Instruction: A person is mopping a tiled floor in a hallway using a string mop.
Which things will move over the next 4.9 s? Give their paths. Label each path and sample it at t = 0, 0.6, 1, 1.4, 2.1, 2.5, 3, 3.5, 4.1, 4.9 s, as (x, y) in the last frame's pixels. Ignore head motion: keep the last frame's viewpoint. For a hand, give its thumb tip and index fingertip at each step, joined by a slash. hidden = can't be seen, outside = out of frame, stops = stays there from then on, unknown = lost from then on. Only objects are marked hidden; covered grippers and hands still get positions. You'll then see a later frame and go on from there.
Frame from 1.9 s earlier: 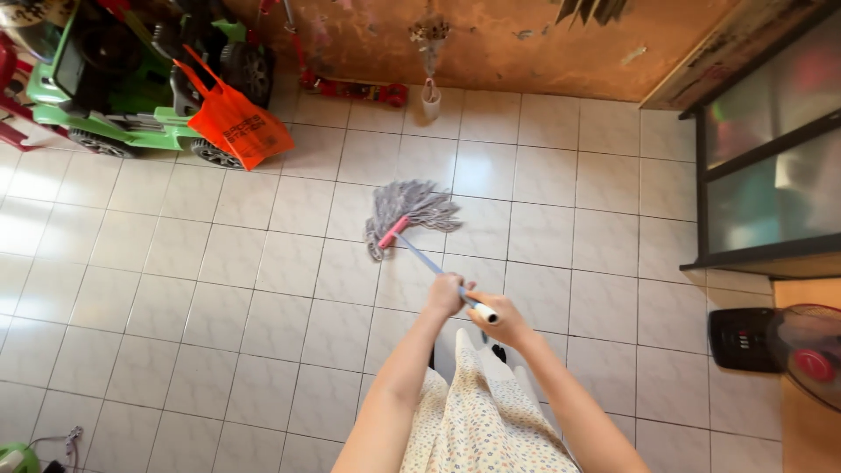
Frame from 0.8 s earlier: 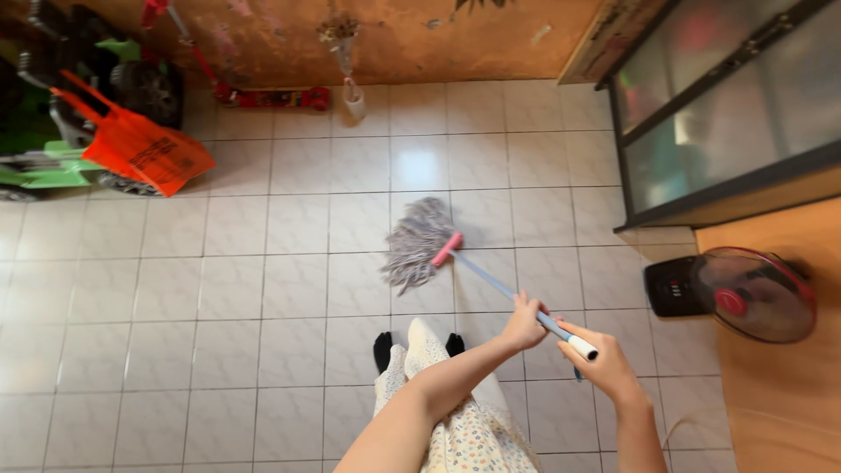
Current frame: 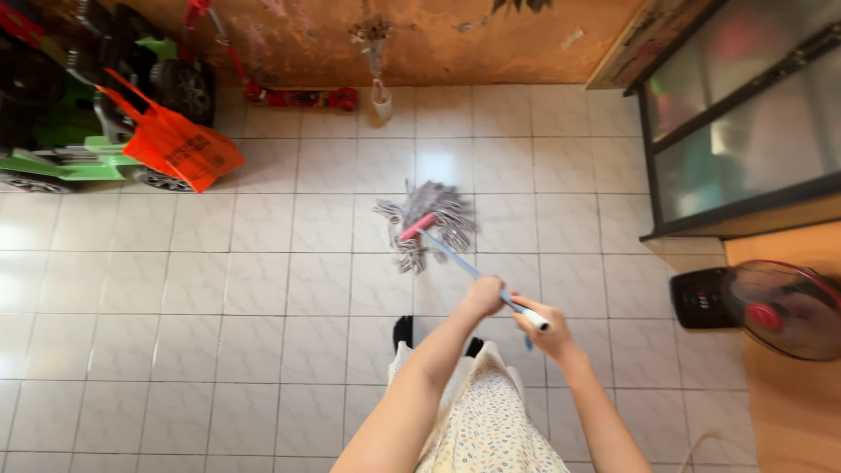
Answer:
grey string mop with blue handle: (422, 230) (261, 230) (324, 222) (449, 217) (476, 231) (368, 225) (295, 257) (387, 227) (545, 232) (420, 228)
left hand: (506, 297)/(502, 294) (366, 273)/(358, 265) (423, 266)/(414, 263) (515, 294)/(507, 288) (542, 312)/(534, 315) (456, 273)/(450, 282) (410, 274)/(398, 276) (498, 266)/(481, 267) (600, 328)/(586, 319) (490, 281)/(489, 275)
right hand: (516, 317)/(512, 301) (360, 286)/(353, 272) (415, 288)/(411, 273) (500, 313)/(504, 302) (546, 333)/(543, 321) (455, 298)/(449, 288) (409, 296)/(403, 283) (498, 287)/(492, 273) (597, 343)/(599, 329) (491, 294)/(490, 283)

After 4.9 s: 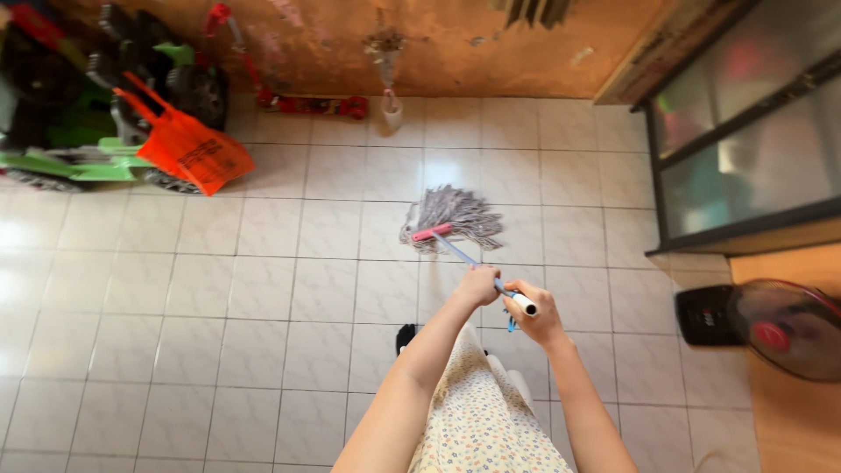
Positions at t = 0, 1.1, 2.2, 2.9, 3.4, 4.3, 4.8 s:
grey string mop with blue handle: (434, 233) (360, 226) (488, 234) (330, 216) (276, 217) (496, 218) (547, 234)
left hand: (500, 287)/(499, 281) (460, 279)/(447, 275) (548, 328)/(546, 314) (405, 268)/(402, 264) (388, 263)/(377, 259) (565, 307)/(565, 292) (587, 324)/(585, 313)
right hand: (505, 299)/(504, 288) (456, 301)/(449, 287) (564, 338)/(562, 325) (397, 278)/(392, 267) (370, 276)/(364, 261) (577, 318)/(576, 304) (602, 332)/(602, 320)

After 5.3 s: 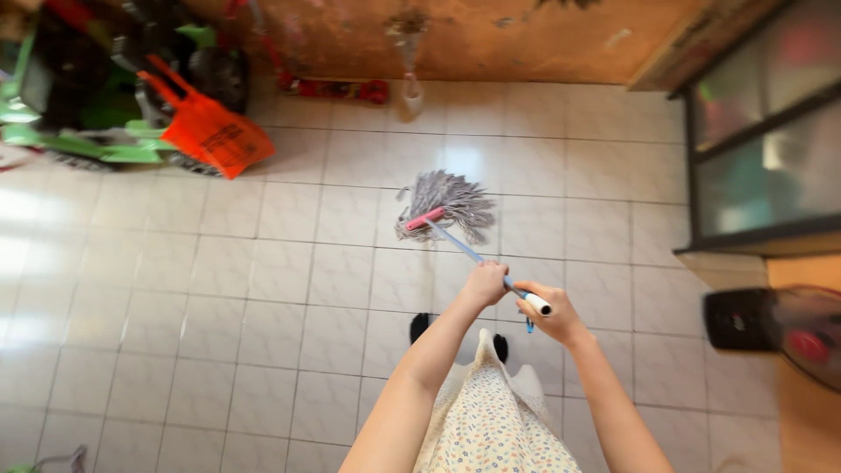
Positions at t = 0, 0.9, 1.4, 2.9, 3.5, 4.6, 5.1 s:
grey string mop with blue handle: (427, 219) (317, 213) (440, 217) (403, 218) (278, 202) (536, 242) (573, 253)
left hand: (513, 287)/(504, 275) (415, 271)/(405, 266) (521, 304)/(516, 292) (474, 287)/(473, 279) (379, 260)/(366, 259) (606, 345)/(603, 329) (611, 359)/(607, 352)
right hand: (519, 301)/(511, 287) (405, 295)/(396, 279) (526, 321)/(520, 305) (473, 300)/(469, 288) (363, 277)/(356, 265) (611, 360)/(610, 342) (629, 378)/(629, 366)

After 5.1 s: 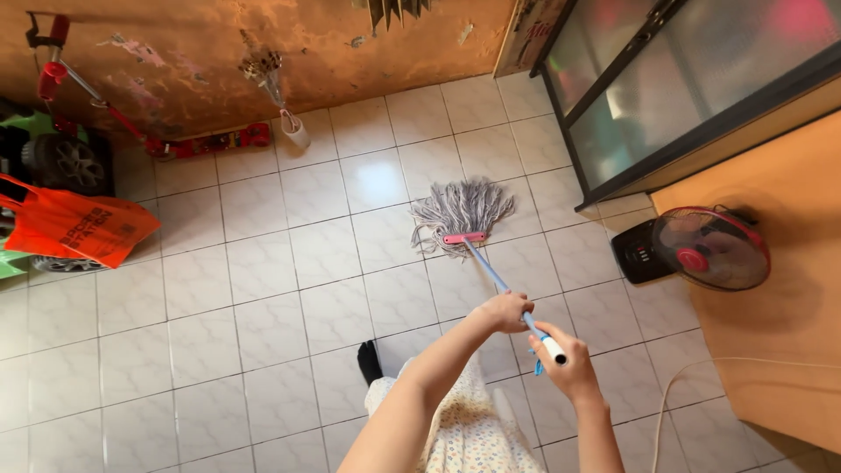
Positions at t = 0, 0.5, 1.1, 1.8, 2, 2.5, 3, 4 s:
grey string mop with blue handle: (465, 238) (362, 249) (177, 283) (221, 271) (282, 250) (440, 217) (466, 232) (163, 278)
left hand: (531, 324)/(528, 319) (446, 300)/(445, 294) (288, 307)/(286, 301) (339, 283)/(326, 285) (389, 274)/(378, 275) (523, 294)/(509, 286) (547, 314)/(536, 313) (285, 298)/(283, 299)
right hand: (532, 339)/(532, 328) (439, 313)/(435, 304) (263, 327)/(259, 314) (323, 319)/(312, 307) (375, 310)/(365, 296) (513, 319)/(509, 301) (542, 330)/(542, 318) (257, 321)/(251, 311)

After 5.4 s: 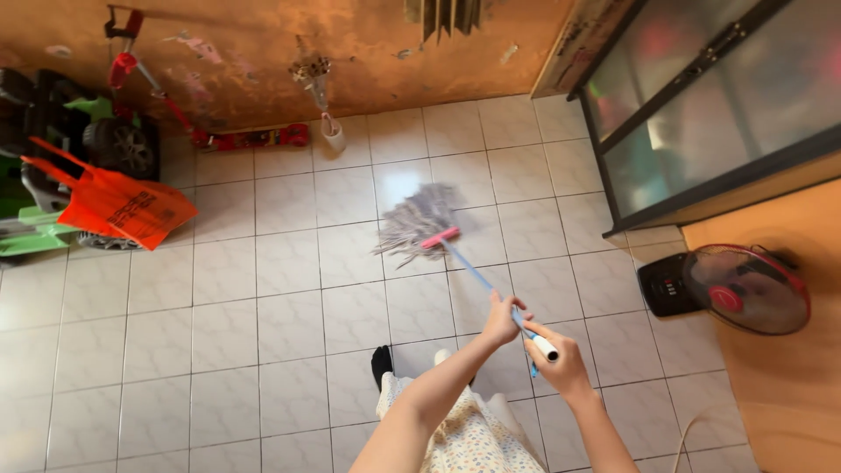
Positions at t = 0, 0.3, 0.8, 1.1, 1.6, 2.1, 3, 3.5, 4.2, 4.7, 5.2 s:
grey string mop with blue handle: (442, 238) (506, 240) (426, 241) (351, 240) (241, 252) (209, 282) (450, 249) (488, 259) (329, 253) (249, 263) (213, 287)
left hand: (526, 316)/(523, 308) (559, 331)/(546, 328) (498, 320)/(493, 317) (440, 301)/(433, 298) (342, 295)/(340, 293) (340, 296)/(329, 298) (530, 315)/(521, 306) (536, 336)/(531, 329) (409, 299)/(408, 291) (338, 278)/(337, 283) (338, 298)/(330, 288)
right hand: (527, 343)/(524, 324) (547, 356)/(550, 339) (501, 342)/(499, 326) (429, 319)/(426, 307) (321, 315)/(316, 301) (315, 318)/(307, 304) (524, 333)/(520, 320) (537, 354)/(534, 342) (393, 312)/(388, 306) (313, 300)/(307, 292) (320, 307)/(310, 306)

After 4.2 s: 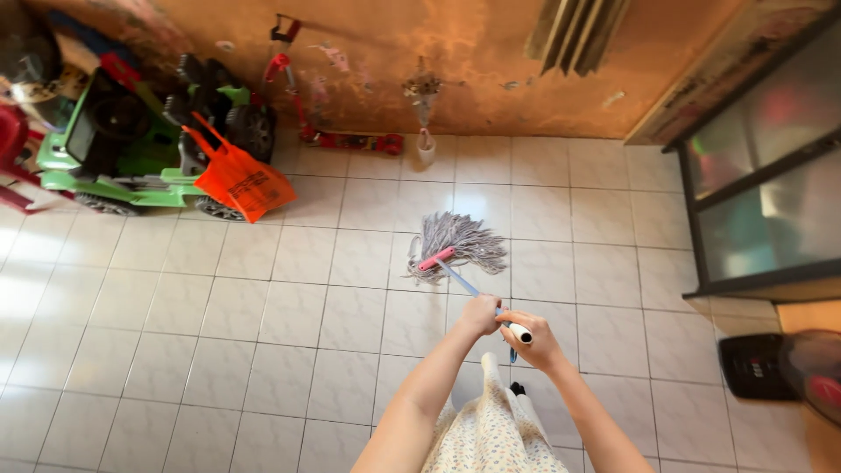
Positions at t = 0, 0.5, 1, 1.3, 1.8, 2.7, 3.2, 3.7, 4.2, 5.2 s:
grey string mop with blue handle: (439, 259) (367, 253) (333, 268) (405, 259) (566, 275) (473, 273) (344, 278) (426, 276) (595, 289) (460, 291)
left hand: (500, 318)/(499, 310) (437, 284)/(433, 288) (432, 302)/(426, 292) (494, 312)/(488, 301) (615, 372)/(617, 360) (546, 355)/(540, 346) (436, 329)/(434, 320) (522, 332)/(519, 318) (661, 380)/(655, 369) (515, 361)/(518, 358)
right hand: (501, 326)/(496, 320) (427, 298)/(421, 290) (431, 307)/(422, 303) (499, 322)/(491, 313) (634, 384)/(628, 374) (557, 366)/(551, 355) (444, 343)/(437, 332) (537, 348)/(529, 338) (683, 398)/(671, 386) (526, 383)/(521, 380)

